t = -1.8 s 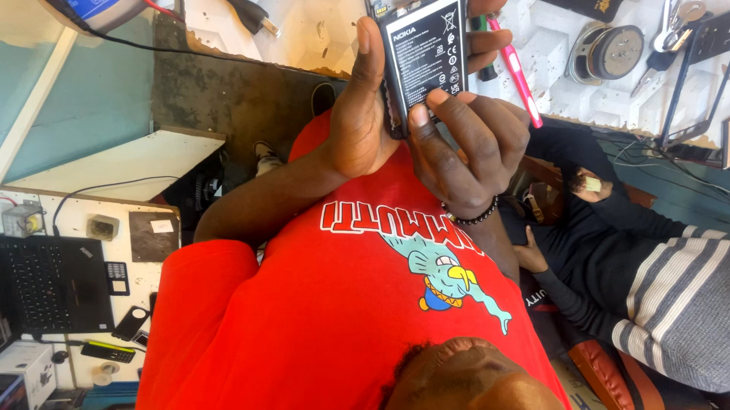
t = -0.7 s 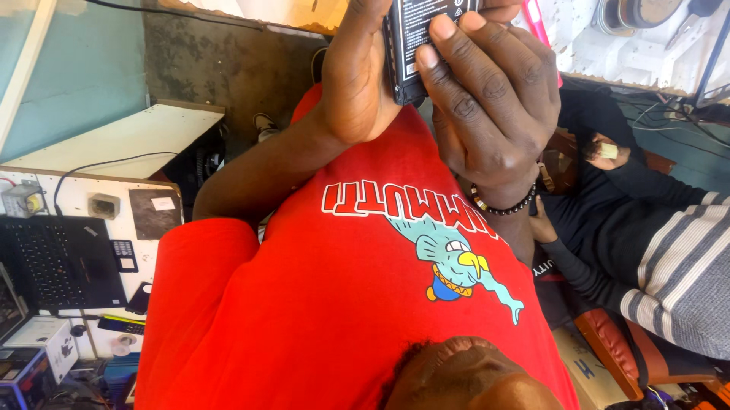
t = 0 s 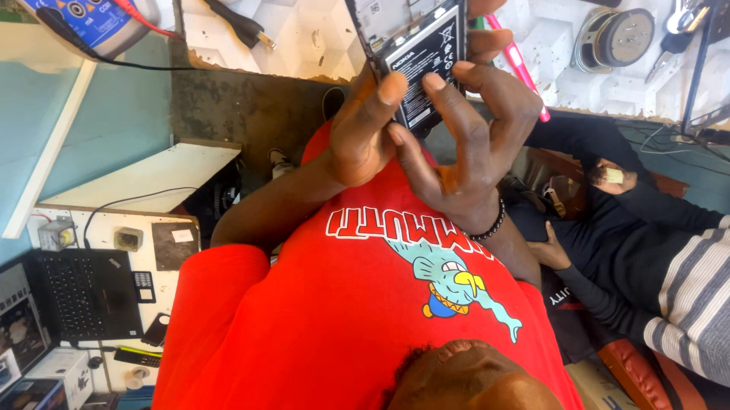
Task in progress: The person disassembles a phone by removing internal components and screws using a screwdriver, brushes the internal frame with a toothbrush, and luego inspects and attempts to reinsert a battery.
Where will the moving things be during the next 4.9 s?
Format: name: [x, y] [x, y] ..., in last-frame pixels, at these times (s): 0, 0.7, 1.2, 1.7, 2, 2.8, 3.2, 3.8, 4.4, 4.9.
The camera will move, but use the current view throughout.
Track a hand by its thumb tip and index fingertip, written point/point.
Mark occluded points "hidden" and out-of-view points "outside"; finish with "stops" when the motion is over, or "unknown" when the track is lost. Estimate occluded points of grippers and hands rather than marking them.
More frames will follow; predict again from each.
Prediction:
opened phone frame: [413, 40] [419, 53] [419, 54] [430, 56] [433, 60] [470, 41] [429, 67] [441, 78] [422, 71] [424, 72]
black-label Nokia battery: [424, 73] [424, 65] [423, 63] [438, 65] [445, 66] [476, 55] [460, 80] [486, 78] [513, 70] [510, 74]
left hand: [379, 81]/[449, 28] [375, 40]/[437, 39] [353, 27]/[408, 45] [386, 64]/[419, 53] [384, 68]/[428, 41] [436, 50]/[456, 51] [429, 120]/[436, 68] [428, 123]/[421, 52] [410, 114]/[410, 39] [411, 117]/[415, 48]
right hand: [391, 126]/[433, 85] [410, 133]/[458, 75] [423, 130]/[488, 65] [412, 121]/[474, 55] [440, 118]/[473, 55] [431, 105]/[536, 56] [447, 140]/[504, 48] [422, 139]/[476, 73] [554, 64]/[584, 56] [543, 59]/[600, 46]

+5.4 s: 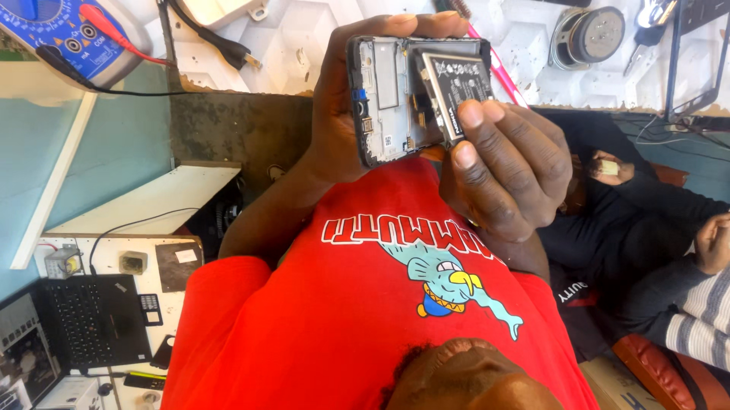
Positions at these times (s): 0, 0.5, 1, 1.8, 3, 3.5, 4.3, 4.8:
opened phone frame: [417, 99] [422, 95] [404, 99] [415, 98] [531, 168] [516, 156] [483, 89] [503, 94]
black-label Nokia battery: [461, 97] [465, 96] [441, 97] [456, 105] hidden [697, 79] stops
white-label Nokia battery with pink back: hidden hidden hidden hidden hidden [649, 113] [675, 117] [699, 120]
left hand: [416, 132]/[400, 29] [413, 141]/[401, 38] [356, 77]/[382, 36] [427, 172]/[436, 51] [538, 236]/[533, 90] [519, 226]/[520, 82] [470, 145]/[498, 44] [495, 168]/[509, 31]
right hand: [458, 134]/[461, 138] [459, 148]/[457, 151] [420, 149]/[414, 147] [433, 166]/[464, 105] [661, 118]/[668, 117] [677, 130]/[700, 148] [669, 148]/[701, 131] [708, 155]/[709, 140]

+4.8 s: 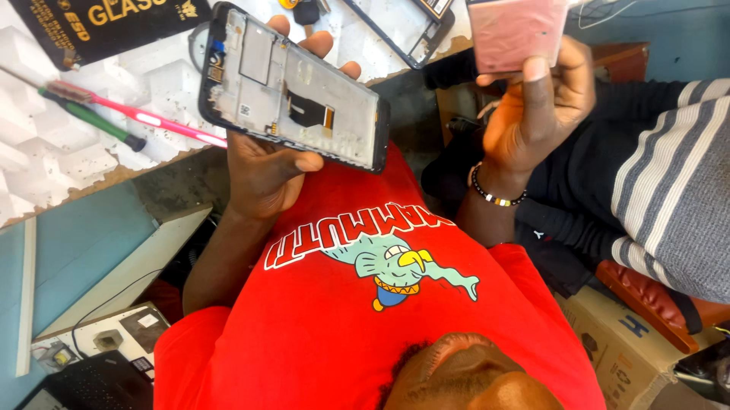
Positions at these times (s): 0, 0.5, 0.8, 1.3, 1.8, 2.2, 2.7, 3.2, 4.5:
opened phone frame: [293, 91] [294, 105] [306, 114] [301, 117] [285, 130] [270, 115] [292, 82] [438, 52] [545, 35]
white-label Nokia battery with pink back: [516, 31] [371, 100] [356, 123] [350, 124] [327, 133] [311, 113] [330, 90] [441, 85] [542, 45]
left hand: [315, 163]/[277, 30] [323, 168]/[293, 47] [337, 184]/[290, 61] [333, 192]/[280, 69] [286, 195]/[257, 75] [317, 190]/[270, 79] [304, 154]/[300, 56] [406, 128]/[397, 42] [297, 168]/[299, 158]
right hand: [537, 61]/[537, 46] [398, 127]/[419, 113] [384, 141]/[388, 139] [372, 147]/[371, 154] [332, 170]/[332, 165] [333, 174]/[313, 141] [400, 176]/[424, 77] [459, 108]/[450, 97] [557, 65]/[550, 59]

